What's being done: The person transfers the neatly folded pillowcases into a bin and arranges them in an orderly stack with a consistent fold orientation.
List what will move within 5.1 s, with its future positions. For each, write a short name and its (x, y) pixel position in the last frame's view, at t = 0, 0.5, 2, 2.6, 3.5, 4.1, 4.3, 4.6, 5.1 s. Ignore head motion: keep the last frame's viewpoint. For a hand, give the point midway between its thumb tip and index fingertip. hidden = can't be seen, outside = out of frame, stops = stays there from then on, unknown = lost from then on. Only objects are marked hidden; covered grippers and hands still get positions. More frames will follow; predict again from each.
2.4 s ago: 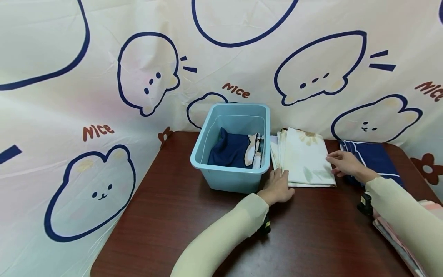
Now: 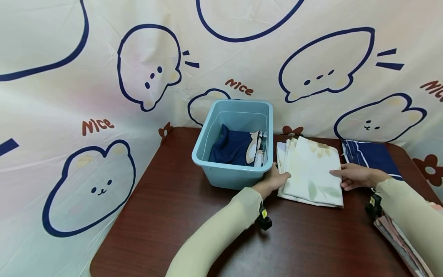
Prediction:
folded white floral pillowcase stack: (312, 171) (311, 179) (313, 182) stops
left hand: (278, 168) (280, 173) (284, 183) (283, 185) (282, 180) (283, 181) (282, 180) (280, 178) (282, 176)
right hand: (326, 174) (329, 183) stops

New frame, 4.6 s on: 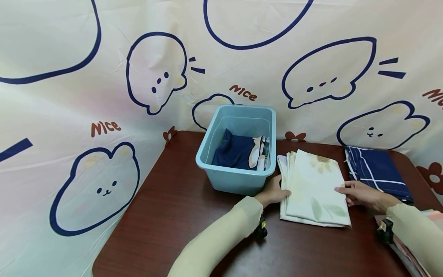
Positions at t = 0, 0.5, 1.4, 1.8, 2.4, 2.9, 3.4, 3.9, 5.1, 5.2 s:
folded white floral pillowcase stack: (315, 188) (316, 187) (320, 183) (322, 182) (327, 180) (330, 179) (331, 175) (332, 171) (333, 153) (331, 151)
left hand: (283, 183) (285, 181) (287, 178) (288, 177) (291, 175) (294, 173) (295, 169) (297, 165) (298, 143) (296, 142)
right hand: (331, 191) (332, 189) (339, 185) (341, 184) (346, 183) (348, 182) (349, 176) (349, 169) (351, 154) (349, 152)

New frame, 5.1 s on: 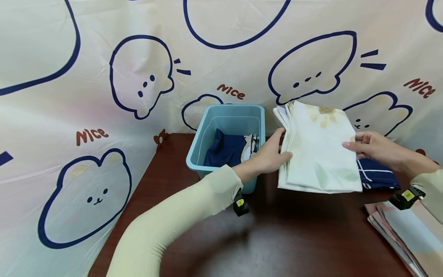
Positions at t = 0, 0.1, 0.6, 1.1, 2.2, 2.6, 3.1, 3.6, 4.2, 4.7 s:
folded white floral pillowcase stack: (319, 147) (317, 146) (307, 143) (297, 141) (279, 136) (269, 134) (263, 132) (255, 130) (248, 126) (240, 124)
left hand: (285, 139) (283, 138) (273, 134) (264, 132) (247, 126) (240, 125) (234, 123) (227, 121) (221, 117) (215, 116)
right hand: (338, 147) (335, 146) (325, 140) (316, 139) (298, 134) (290, 132) (283, 130) (275, 127) (268, 122) (260, 120)

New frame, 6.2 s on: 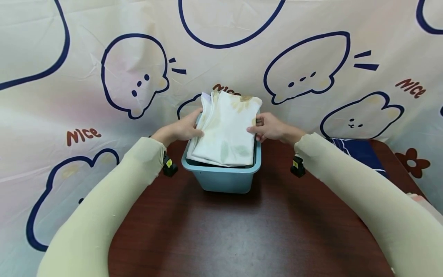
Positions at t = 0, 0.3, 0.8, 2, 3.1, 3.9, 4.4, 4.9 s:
folded white floral pillowcase stack: (225, 129) (226, 131) (227, 134) (227, 138) (228, 140) (229, 150) stops
left hand: (202, 120) (202, 122) (202, 126) (203, 131) (205, 134) (208, 138) stops
right hand: (243, 129) (243, 131) (242, 133) stops

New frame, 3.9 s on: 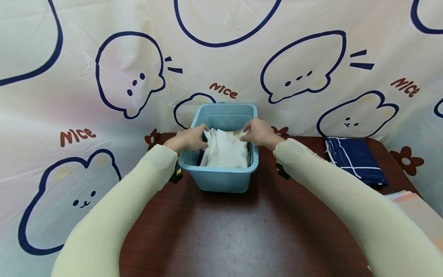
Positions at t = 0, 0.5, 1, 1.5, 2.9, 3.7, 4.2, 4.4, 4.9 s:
left hand: (205, 137) (206, 139) (206, 137) (207, 137) (224, 143) (238, 152) (244, 149) (249, 150) (265, 153)
right hand: (238, 137) (237, 136) (237, 135) (241, 132) (267, 140) (285, 143) (296, 143) (300, 143) (308, 144)

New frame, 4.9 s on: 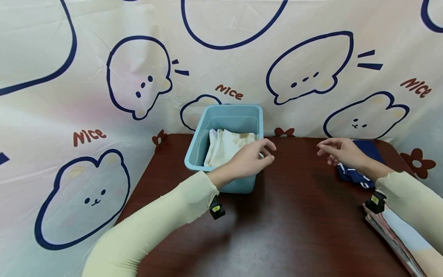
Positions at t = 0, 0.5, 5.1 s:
left hand: (271, 154) (285, 159) (287, 191)

